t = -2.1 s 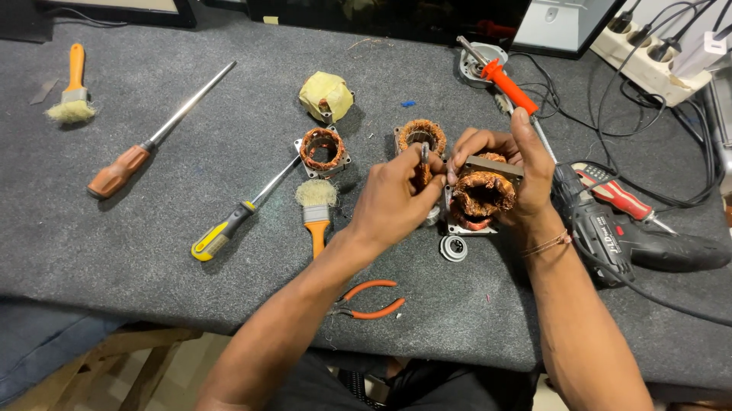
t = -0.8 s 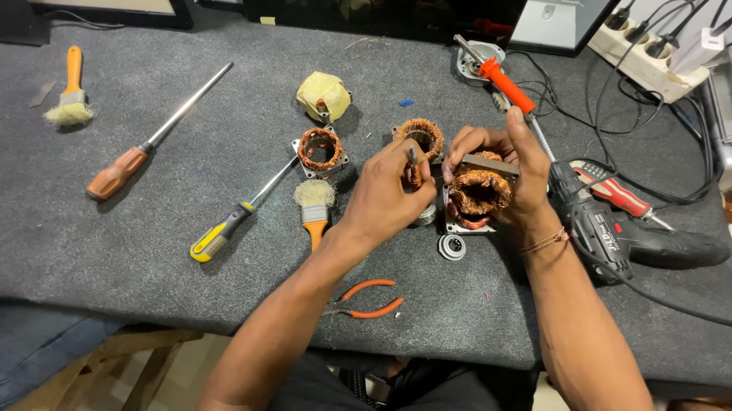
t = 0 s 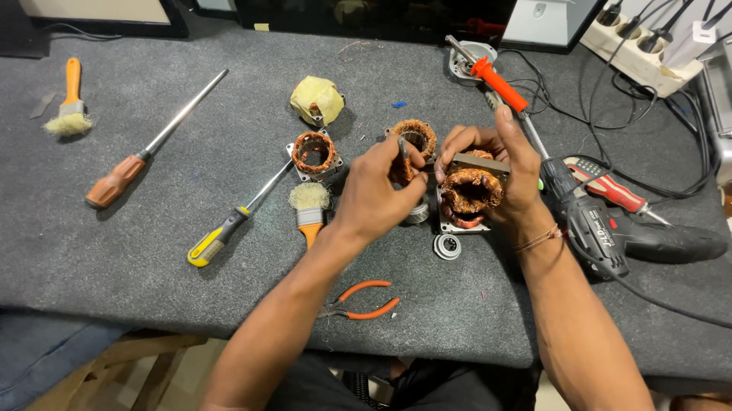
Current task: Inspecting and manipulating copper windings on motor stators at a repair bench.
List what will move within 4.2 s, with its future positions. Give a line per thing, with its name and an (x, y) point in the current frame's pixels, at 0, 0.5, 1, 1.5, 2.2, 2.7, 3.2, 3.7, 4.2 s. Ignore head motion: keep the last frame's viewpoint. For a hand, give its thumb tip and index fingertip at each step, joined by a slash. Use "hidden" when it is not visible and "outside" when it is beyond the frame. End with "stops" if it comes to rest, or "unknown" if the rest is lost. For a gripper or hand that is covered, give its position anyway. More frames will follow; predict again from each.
square motor stator with loose copper windings: (474, 186) (474, 184) (475, 184) (472, 187) (485, 174) (489, 169) (512, 155) (504, 149) (493, 143)
metal rotor with copper-wrapped shaft: (409, 183) (406, 185) (406, 186) (397, 188) (395, 191) (395, 195) (413, 216) (405, 231) (436, 237)
left hand: (419, 180)/(418, 167) (425, 185)/(421, 163) (418, 161)/(417, 148) (415, 180)/(416, 151) (409, 169)/(417, 159) (396, 179)/(407, 141) (438, 188)/(442, 174) (448, 190)/(448, 176) (453, 204)/(462, 182)
right hand: (510, 113)/(445, 161) (509, 111)/(445, 159) (512, 110)/(448, 156) (509, 111)/(446, 159) (521, 101)/(460, 143) (525, 97)/(465, 134) (550, 96)/(495, 119) (545, 105)/(495, 115) (555, 109)/(494, 116)

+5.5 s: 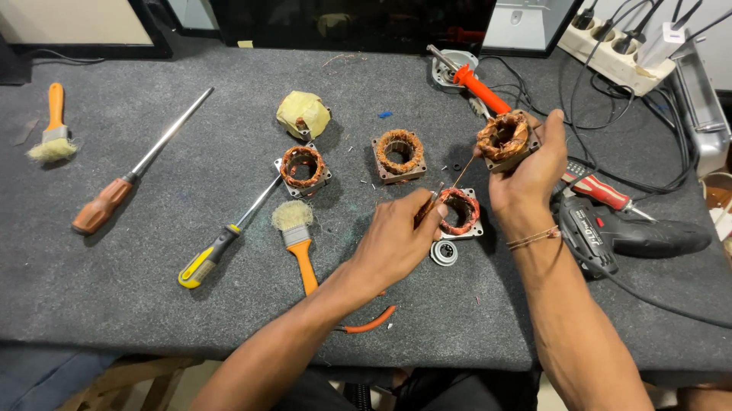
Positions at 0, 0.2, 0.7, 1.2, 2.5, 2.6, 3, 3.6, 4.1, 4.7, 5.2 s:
square motor stator with loose copper windings: (507, 139) (498, 143) (492, 146) (445, 169) (475, 180) (488, 170) (497, 157) (495, 158) (491, 158) (542, 141) (569, 141)
metal rotor with copper-wrapped shaft: (424, 213) (431, 228) (441, 241) (437, 238) (396, 220) (397, 212) (424, 226) (428, 229) (451, 264) (427, 236) (404, 236)
left hand: (442, 213)/(438, 226) (445, 219)/(449, 228) (462, 244)/(456, 233) (438, 232)/(454, 230) (413, 195)/(426, 193) (419, 200)/(429, 199) (443, 221)/(440, 232) (448, 222)/(434, 238) (484, 268)/(487, 269) (449, 210)/(461, 233) (425, 181)/(435, 231)
right hand: (559, 112)/(516, 115) (555, 114)/(516, 119) (546, 113)/(506, 119) (468, 122)/(440, 138) (490, 114)/(444, 154) (498, 113)/(459, 143) (513, 119)/(477, 125) (563, 120)/(500, 128) (567, 124)/(493, 126) (579, 118)/(540, 112) (590, 123)/(571, 108)

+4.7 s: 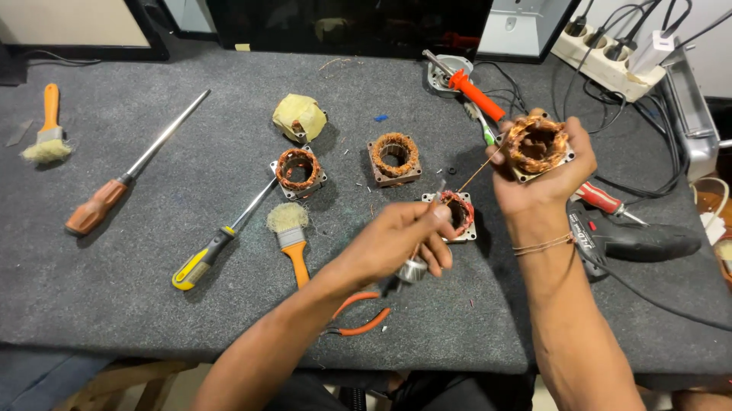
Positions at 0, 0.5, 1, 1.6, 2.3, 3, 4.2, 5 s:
square motor stator with loose copper windings: (536, 145) (562, 144) (570, 144) (570, 143) (619, 136) (546, 150) (477, 172) (420, 239)
metal rotor with copper-wrapped shaft: (423, 237) (403, 238) (382, 214) (378, 240) (343, 230) (357, 217) stops
left hand: (445, 212)/(457, 235) (421, 182)/(431, 232) (403, 170)/(403, 204) (396, 189)/(397, 254) (366, 159)/(371, 227) (436, 186)/(402, 180) (336, 137)/(369, 155) (263, 126)/(304, 143)
right hand: (572, 122)/(535, 116) (583, 127)/(565, 112) (586, 124)/(577, 113) (581, 130)/(575, 114) (637, 137)/(631, 118) (555, 137)/(547, 123) (487, 124)/(452, 149) (399, 173)/(380, 226)

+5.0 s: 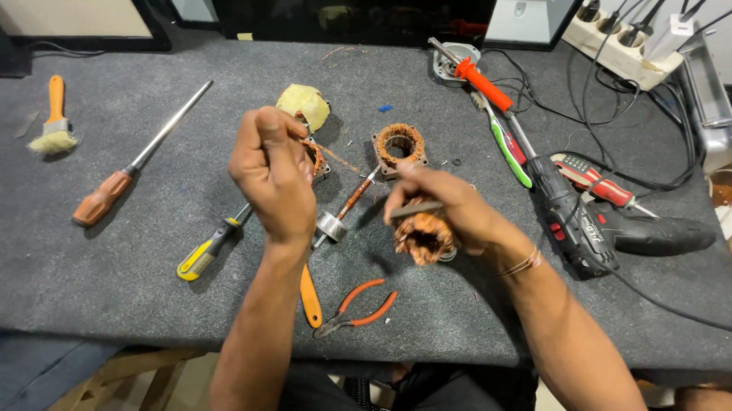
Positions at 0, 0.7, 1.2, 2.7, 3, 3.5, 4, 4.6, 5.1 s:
square motor stator with loose copper windings: (423, 232) (528, 151) (532, 133) (432, 182) (436, 180) (438, 178) (432, 183) (426, 183) (431, 187)
left hand: (262, 116)/(304, 133) (381, 146)/(397, 179) (450, 210)/(437, 226) (431, 191)/(450, 227) (478, 257)/(475, 280) (454, 222)/(453, 254) (440, 189)/(443, 220) (436, 194)/(432, 228) (423, 171)/(435, 204)
right hand: (401, 164)/(383, 218) (536, 94)/(494, 119) (570, 104)/(533, 111) (454, 124)/(418, 153) (467, 123)/(421, 153) (471, 120)/(425, 154) (447, 127)/(416, 159) (435, 136)/(409, 163) (444, 128)/(411, 158)

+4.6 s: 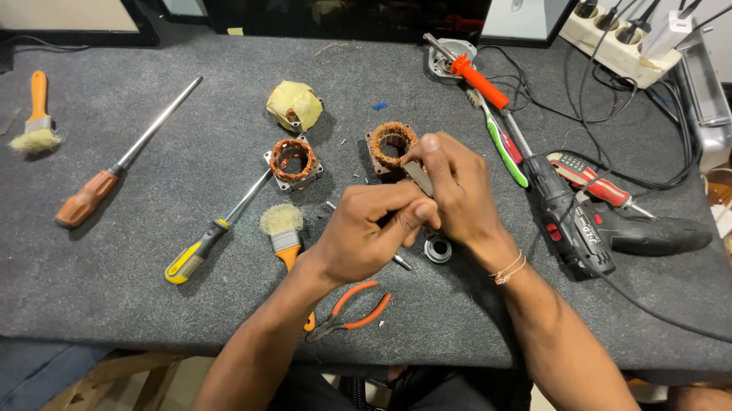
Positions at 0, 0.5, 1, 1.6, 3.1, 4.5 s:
left hand: (430, 198)/(425, 234) (416, 174)/(429, 207) (410, 166)/(422, 195) stops
right hand: (430, 138)/(403, 164) (439, 128)/(405, 159) (443, 133)/(404, 163) (446, 132)/(403, 160) (439, 134)/(399, 158) (434, 134)/(398, 158)

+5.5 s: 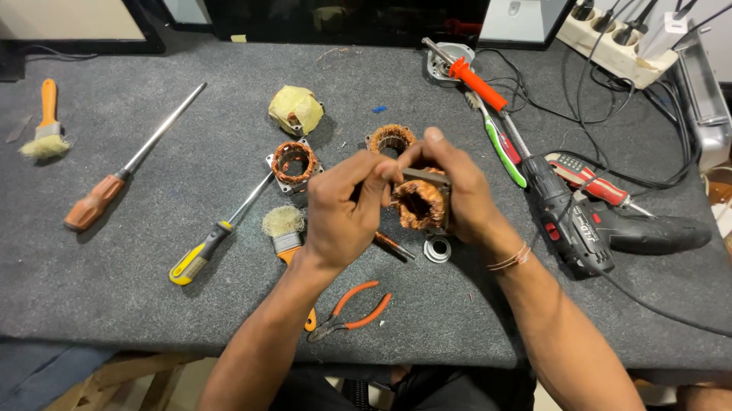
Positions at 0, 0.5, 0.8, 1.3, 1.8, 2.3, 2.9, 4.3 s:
square motor stator with loose copper windings: (421, 201) (414, 194) (410, 189) (405, 219) (425, 195) (440, 180) (444, 175) (440, 170)
left hand: (385, 155)/(404, 180) (424, 206)/(430, 214) (446, 229)/(452, 240) (409, 176)/(419, 185) (395, 158)/(397, 164) (405, 173)/(405, 177) (409, 189)/(414, 191) (430, 212)/(426, 213)
right hand: (432, 135)/(387, 174) (416, 148)/(381, 184) (445, 138)/(396, 171) (419, 159)/(386, 197) (455, 134)/(406, 183) (478, 122)/(417, 156) (488, 120)/(432, 145) (474, 121)/(443, 136)

